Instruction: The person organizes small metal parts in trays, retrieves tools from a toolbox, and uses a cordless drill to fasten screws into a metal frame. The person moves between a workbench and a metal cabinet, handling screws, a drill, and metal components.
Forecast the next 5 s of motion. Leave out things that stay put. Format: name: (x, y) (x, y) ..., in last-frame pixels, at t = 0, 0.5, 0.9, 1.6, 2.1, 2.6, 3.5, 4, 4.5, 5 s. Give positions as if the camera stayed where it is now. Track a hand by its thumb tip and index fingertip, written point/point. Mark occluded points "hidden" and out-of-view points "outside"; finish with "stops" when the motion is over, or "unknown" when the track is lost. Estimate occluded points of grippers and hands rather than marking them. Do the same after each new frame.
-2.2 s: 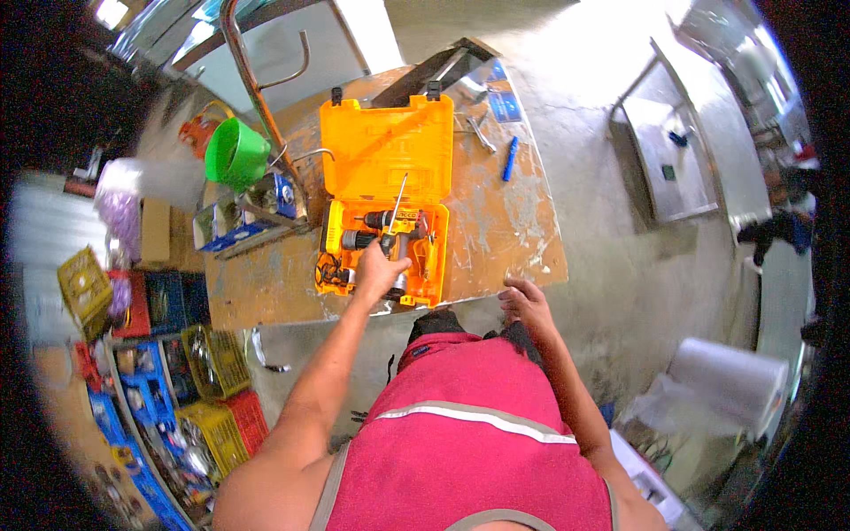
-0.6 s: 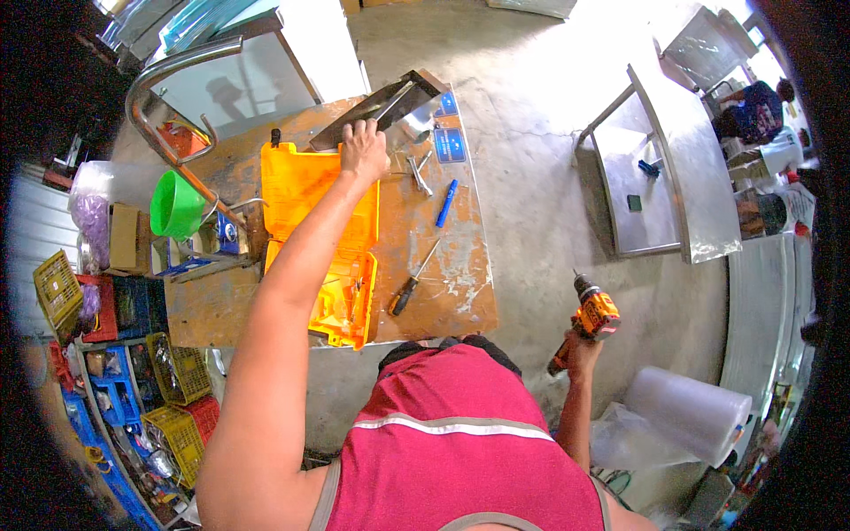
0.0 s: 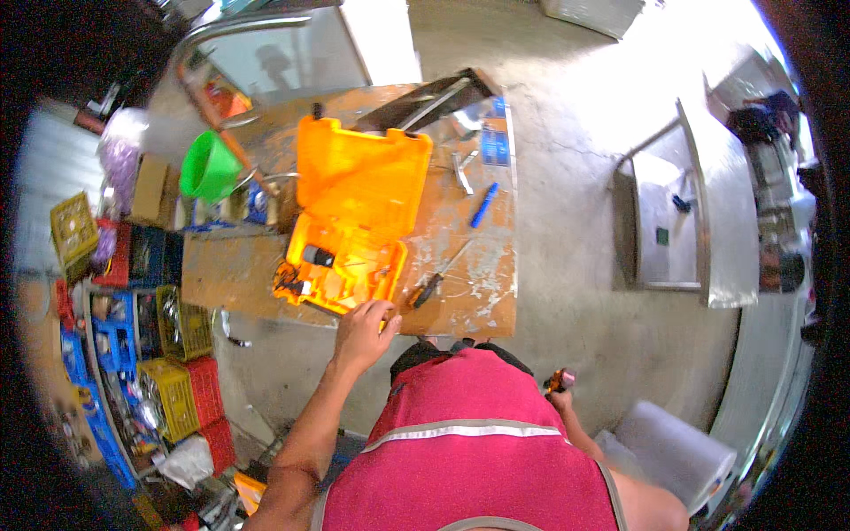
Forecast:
orange cordless drill: (560, 381) (567, 361) (574, 344) (584, 317) (574, 284) (371, 268) (334, 268) stops
long-handled metal parts caddy with bins and green cup: (243, 203) (243, 203) (226, 210) (209, 273) (204, 280) (190, 284) (197, 282) (192, 289) (201, 352) (227, 431)
left hand: (398, 317)/(388, 311) (264, 201)/(277, 198) (180, 16)/outside (88, 327)/(114, 330) (91, 366)/(105, 381) (84, 378)/(89, 360) (92, 405)/(110, 414) (100, 417)/(115, 428) (174, 508)/(184, 513) outside
right hand: (546, 393)/(551, 388) (556, 372)/(562, 367) (553, 347)/(557, 346) (569, 324)/(571, 325) (564, 306)/(571, 295) (410, 269)/(388, 239) (207, 271)/(200, 260) (183, 295)/(185, 290) (199, 371)/(205, 358) (243, 442)/(242, 432)

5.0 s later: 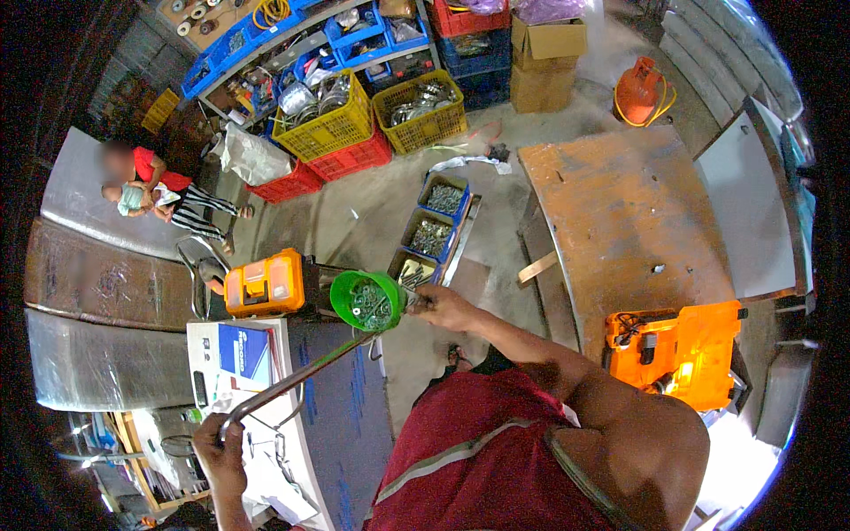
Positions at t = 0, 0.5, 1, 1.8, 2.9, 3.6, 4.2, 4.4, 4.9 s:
orange cordless drill: (657, 386) (657, 386) (657, 386) (657, 386) (687, 496) outside (677, 530) (698, 510) (751, 454)
long-handled metal parts caddy with bins and green cup: (409, 281) (425, 280) (455, 263) stops
left hand: (235, 421)/(237, 432) (344, 342)/(344, 353) (417, 309)/(412, 316) (402, 354)/(401, 350) (472, 418)/(468, 417) (604, 444)/(603, 441) (750, 385)/(747, 381) (781, 328)/(773, 310) (788, 248)/(774, 232)
right hand: (410, 314)/(413, 299) (431, 311)/(431, 302) (471, 289)/(472, 279) (536, 384)/(539, 379) (666, 493)/(682, 469) outside (665, 530)/(666, 528) (681, 511)/(689, 510) (737, 460)/(743, 456)

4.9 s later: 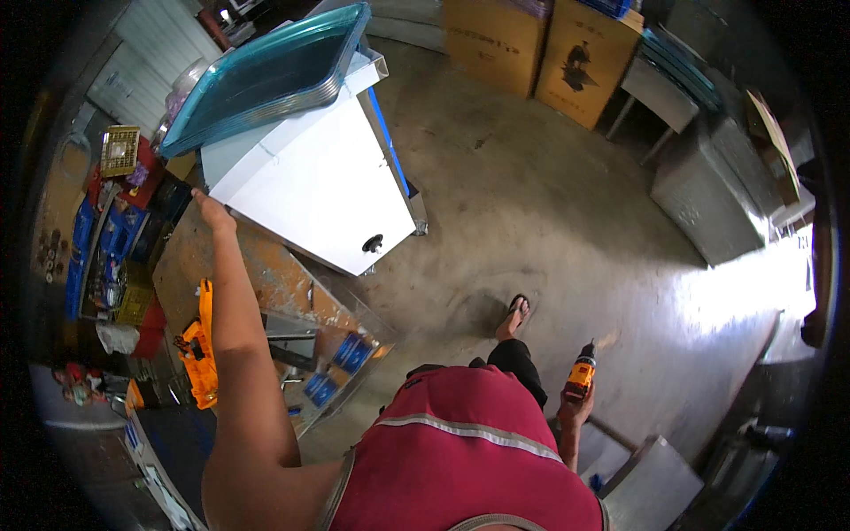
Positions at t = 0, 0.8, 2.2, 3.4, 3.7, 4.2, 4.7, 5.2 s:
orange cordless drill: (580, 376) (565, 251) hidden hidden hidden hidden hidden outside
long-handled metal parts caddy with bins and green cup: (208, 343) (208, 343) (208, 343) (208, 343) (208, 343) (202, 354) (212, 374) (246, 427)
left hand: (195, 191)/(205, 187) (261, 220)/(254, 226) (392, 384)/(388, 387) (238, 458)/(241, 457) (200, 410)/(200, 409) (193, 395)/(193, 390) (225, 421)/(226, 417) (269, 475)/(266, 468)
right hand: (567, 390)/(586, 375) (549, 257)/(549, 256) (445, 284)/(452, 280) (312, 420)/(320, 415) (318, 456)/(328, 454) (301, 474)/(310, 474) (327, 507)/(336, 507) outside

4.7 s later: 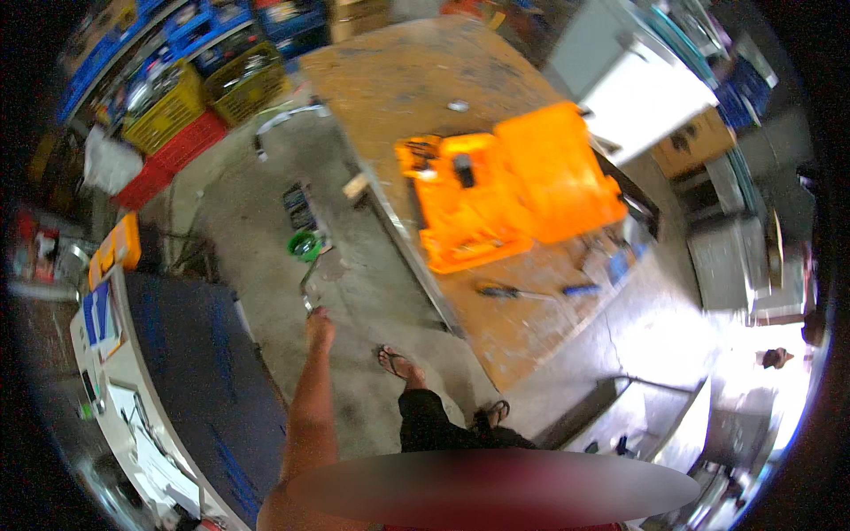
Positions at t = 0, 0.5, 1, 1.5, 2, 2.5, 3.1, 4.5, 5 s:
orange cordless drill: hidden (577, 482) (636, 413) (681, 353) (691, 275) (669, 173) (586, 125) (556, 121) (556, 121)
long-handled metal parts caddy with bins and green cup: (307, 232) (361, 323) (425, 384) (486, 382) (540, 351) (562, 321) (601, 287) hidden (612, 276)
steel plate with two round holes: (614, 200) (614, 200) (614, 200) (614, 200) (614, 200) (614, 200) (614, 200) (594, 206) (608, 163)
left hand: (322, 317)/(323, 310) (390, 417)/(383, 405) (486, 462)/(477, 454) (571, 427)/(569, 429) (604, 351)/(591, 355) (628, 301)/(621, 309) (662, 254)/(654, 262) (610, 222)/(606, 225) (626, 176)/(616, 182)
right hand: (543, 441)/(548, 440) (564, 489)/(565, 488) (631, 421)/(626, 425) (677, 360)/(676, 360) (690, 287)/(688, 281) (673, 185)/(667, 177) (589, 130)/(572, 114) (551, 124)/(550, 124) (548, 113)/(535, 112)

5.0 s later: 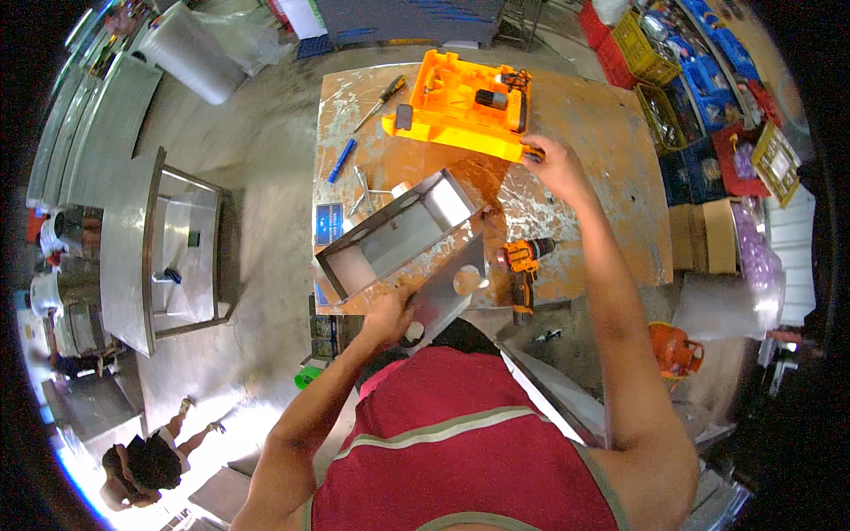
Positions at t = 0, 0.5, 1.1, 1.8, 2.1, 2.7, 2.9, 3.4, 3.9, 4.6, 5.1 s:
orange cordless drill: (523, 258) (523, 258) (523, 258) (523, 258) (523, 258) (523, 258) (523, 258) (523, 258) (523, 258) (523, 255) (555, 291)
orange plastic tool case: (465, 112) (462, 101) (475, 92) stops
rectangular open steel box: (396, 235) (396, 235) (390, 243) (579, 185) stops
steel plate with two round holes: (444, 295) (446, 271) stops
left hand: (414, 305)/(415, 289) (404, 282)/(397, 259) (389, 278)/(390, 274) (570, 212)/(570, 206) (537, 256)/(540, 226) (331, 335)/(331, 337) (330, 315)/(329, 314) (327, 307)/(328, 309) (319, 331)/(317, 330) (313, 279)/(314, 273) (390, 242)/(385, 239)
right hand: (524, 158)/(526, 141) (535, 133)/(541, 118) (548, 208)/(564, 198) (541, 269)/(545, 263) (487, 272)/(490, 261) (381, 244)/(392, 231) (384, 244)/(404, 233) (397, 250)/(413, 240) (387, 262)/(392, 250) (505, 269)/(545, 261) (522, 295)/(536, 283)

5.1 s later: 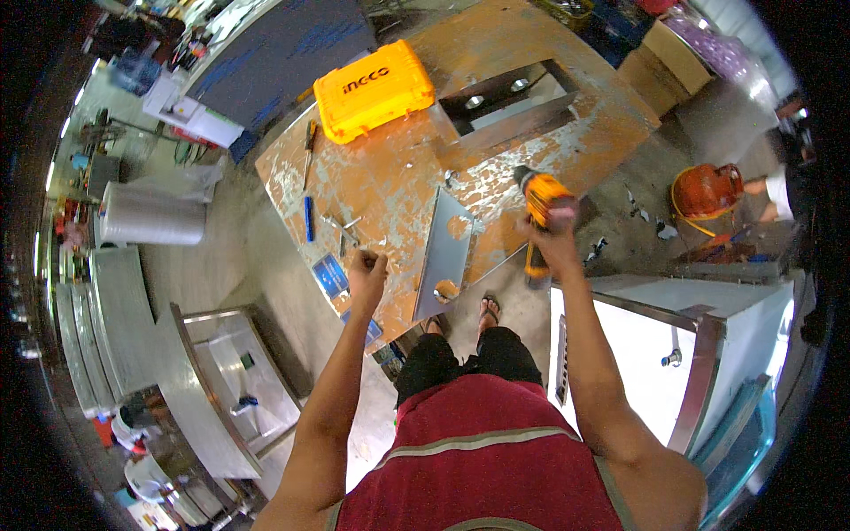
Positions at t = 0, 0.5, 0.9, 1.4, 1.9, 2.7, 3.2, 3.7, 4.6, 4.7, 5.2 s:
orange cordless drill: (547, 203) (556, 413) (529, 461) (553, 495) (540, 526) (512, 522) outside outside outside outside (520, 528)
steel plate with two round holes: (446, 255) (446, 255) (446, 255) (446, 255) (446, 255) (494, 227) (507, 229) (485, 376) (509, 379) (514, 391) (603, 496)
small metal screw: hidden (504, 293) (533, 389) (576, 513) (561, 521) (549, 502) (563, 505) (557, 510) (582, 515) (580, 517) (596, 507)
left hand: (383, 258)/(379, 258) (487, 290)/(498, 281) (534, 386)/(543, 375) (566, 522)/(575, 513) (520, 351)/(535, 343) (456, 204)/(478, 206) (497, 210)/(504, 203) (473, 371)/(482, 355) (494, 384)/(491, 353) (491, 395)/(501, 357) (564, 478)/(601, 455)
right hand: (520, 228)/(528, 209) (505, 409)/(532, 379) (488, 450)/(516, 435) (524, 500)/(539, 483) outside/(530, 518) (483, 523)/(508, 504) (486, 528)/(513, 509) outside/(512, 517) (508, 526)/(529, 520) (509, 524)/(529, 521) (516, 511)/(533, 513)

